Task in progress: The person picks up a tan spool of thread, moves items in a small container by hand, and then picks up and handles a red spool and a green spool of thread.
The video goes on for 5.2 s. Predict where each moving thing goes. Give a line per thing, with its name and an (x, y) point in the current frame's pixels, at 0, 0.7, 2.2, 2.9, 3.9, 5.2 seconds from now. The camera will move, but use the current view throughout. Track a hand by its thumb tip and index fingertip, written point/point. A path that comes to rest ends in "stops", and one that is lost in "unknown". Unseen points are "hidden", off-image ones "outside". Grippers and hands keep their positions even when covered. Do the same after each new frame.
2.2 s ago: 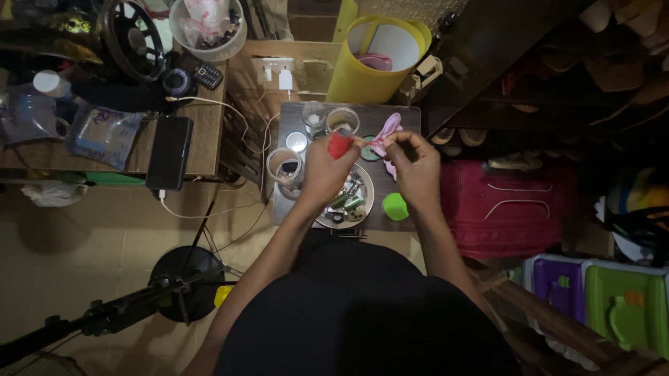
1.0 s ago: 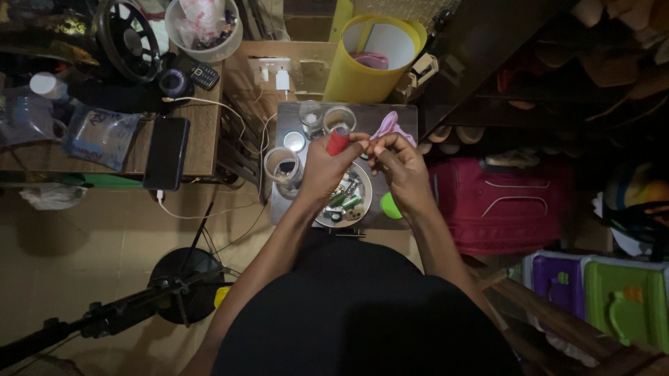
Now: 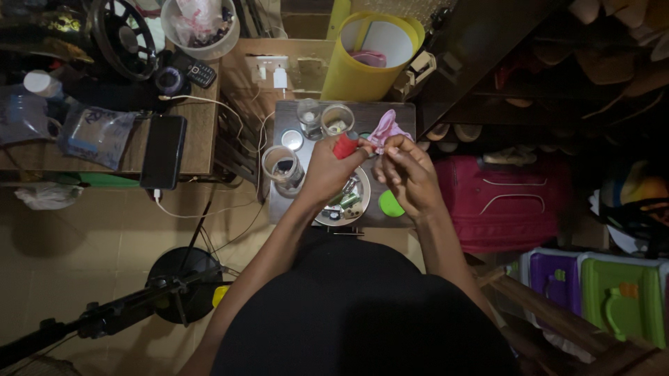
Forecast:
red thread spool: (345, 145) (347, 148) (305, 144) (292, 188) (342, 130) (377, 145)
left hand: (370, 152)/(370, 149) (369, 152)/(366, 150) (328, 138)/(325, 150) (307, 190)/(296, 198) (342, 127)/(338, 130) (367, 132)/(363, 129)
right hand: (393, 148)/(389, 152) (378, 147)/(379, 145) (454, 129)/(447, 134) (442, 113)/(434, 115) (375, 132)/(376, 126) (389, 123)/(384, 133)

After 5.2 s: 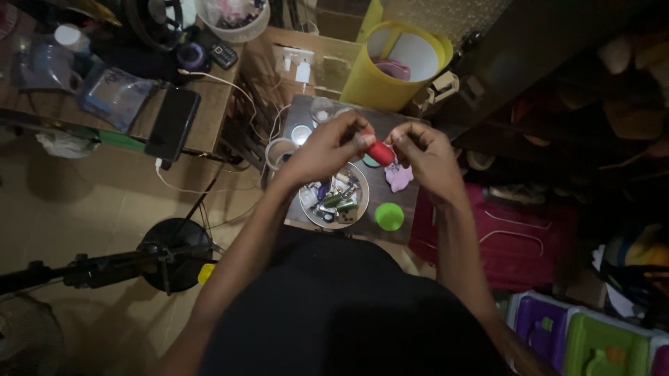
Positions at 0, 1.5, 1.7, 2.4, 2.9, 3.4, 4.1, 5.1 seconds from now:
red thread spool: (379, 153) (336, 144) (341, 135) (361, 127) (347, 136) (359, 143) (355, 146) (351, 138)
left hand: (371, 138)/(369, 135) (331, 140)/(330, 130) (331, 129)/(329, 119) (346, 121)/(344, 112) (343, 136)/(339, 123) (348, 133)/(348, 128) (344, 138)/(344, 129) (338, 131)/(338, 124)
right hand: (396, 134)/(390, 142) (359, 146)/(354, 148) (325, 179)/(324, 181) (348, 164)/(344, 168) (359, 146)/(356, 150) (382, 129)/(377, 134) (385, 128)/(384, 132) (331, 176)/(332, 178)

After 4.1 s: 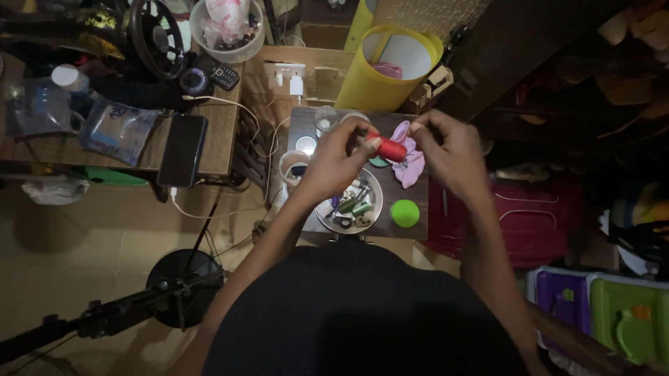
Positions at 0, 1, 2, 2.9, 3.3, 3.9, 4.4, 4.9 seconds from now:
red thread spool: (388, 148) (381, 141) (383, 145) (387, 154) (379, 148) (371, 141) (374, 157) (361, 144)
left hand: (377, 142)/(374, 134) (369, 136)/(365, 129) (369, 135)/(369, 132) (374, 147)/(372, 139) (364, 138)/(364, 138) (355, 130)/(358, 142) (361, 147)/(364, 141) (357, 151)/(351, 133)
right hand: (416, 127)/(413, 131) (369, 181)/(367, 182) (386, 159)/(382, 161) (391, 133)/(387, 134) (414, 138)/(404, 144) (367, 162)/(366, 155) (389, 156)/(381, 147) (378, 144)/(377, 132)

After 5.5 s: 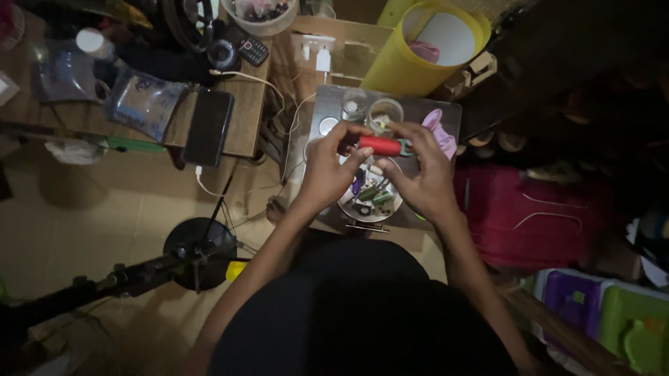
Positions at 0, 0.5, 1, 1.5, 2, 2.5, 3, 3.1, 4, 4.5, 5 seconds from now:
red thread spool: (379, 146) (347, 172) (319, 151) (325, 156) stops
dark green thread spool: (369, 193) (369, 193) (369, 193) (369, 193) (369, 193) (369, 193) (366, 184) (375, 173) (410, 164) (397, 151) (408, 153)
left hand: (370, 149)/(365, 132) (328, 166)/(333, 165) (302, 173)/(308, 172) (302, 170)/(309, 171) (315, 176)/(321, 177) (330, 181)/(335, 181) (338, 185)/(342, 184) (347, 181)/(348, 177) (393, 161)/(395, 162) (366, 139)/(369, 139) (378, 154)/(379, 149)
right hand: (381, 164)/(393, 127) (341, 169)/(344, 155) (318, 150)/(314, 140) (375, 159)/(376, 154) (402, 190)/(395, 188) (372, 187)/(381, 184) (372, 185)/(375, 183) (379, 183)/(384, 180) (411, 191)/(417, 188) (409, 166)/(410, 165) (424, 163)/(420, 160)

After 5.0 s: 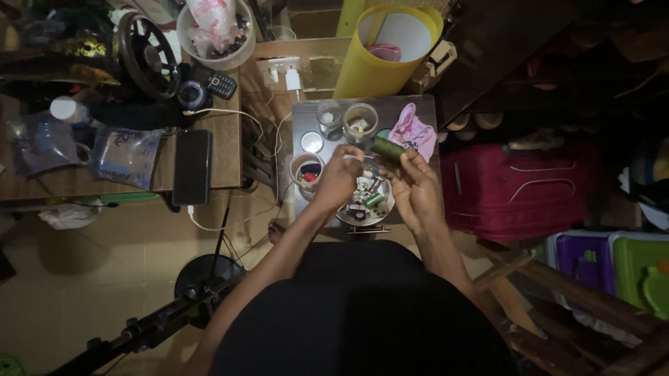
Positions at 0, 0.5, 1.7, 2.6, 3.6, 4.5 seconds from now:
dark green thread spool: (389, 149) (429, 131) (440, 89) (440, 87) (390, 100) (382, 108)
left hand: (360, 157)/(361, 151) (328, 161)/(318, 171) (344, 176)/(337, 167) (414, 90)/(449, 42) (385, 115)/(384, 80) (377, 122)/(374, 99)
right hand: (406, 155)/(401, 153) (452, 128)/(443, 130) (464, 77)/(462, 80) (466, 69)/(451, 66) (421, 123)/(407, 137) (486, 106)/(471, 114)

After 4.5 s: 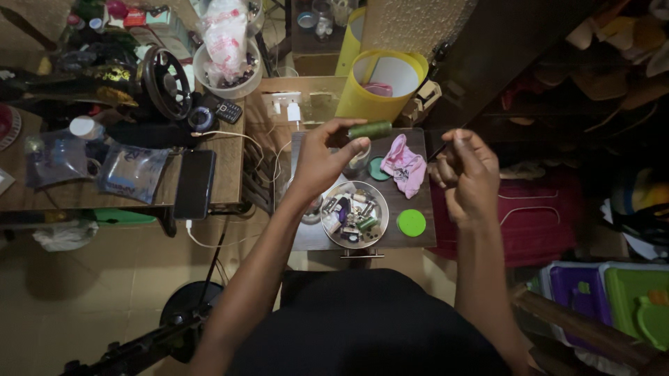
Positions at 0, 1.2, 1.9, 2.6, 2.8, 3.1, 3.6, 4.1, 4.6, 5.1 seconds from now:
dark green thread spool: (370, 131) (356, 128) (356, 129) (368, 163) (367, 139) (376, 145) (365, 144) (369, 166) (363, 152) (360, 157)
left hand: (366, 144)/(363, 125) (352, 143)/(351, 117) (351, 142)/(350, 115) (363, 160)/(361, 148) (359, 141)/(358, 130) (360, 141)/(369, 138) (357, 143)/(353, 132) (360, 172)/(367, 153) (356, 157)/(360, 141) (356, 164)/(359, 146)
right hand: (460, 134)/(448, 140) (400, 187)/(396, 187) (393, 139)/(382, 150) (398, 130)/(392, 136) (375, 159)/(370, 167) (380, 163)/(373, 172) (382, 177)/(375, 185) (380, 147)/(373, 151) (354, 203)/(351, 207) (381, 159)/(377, 167)

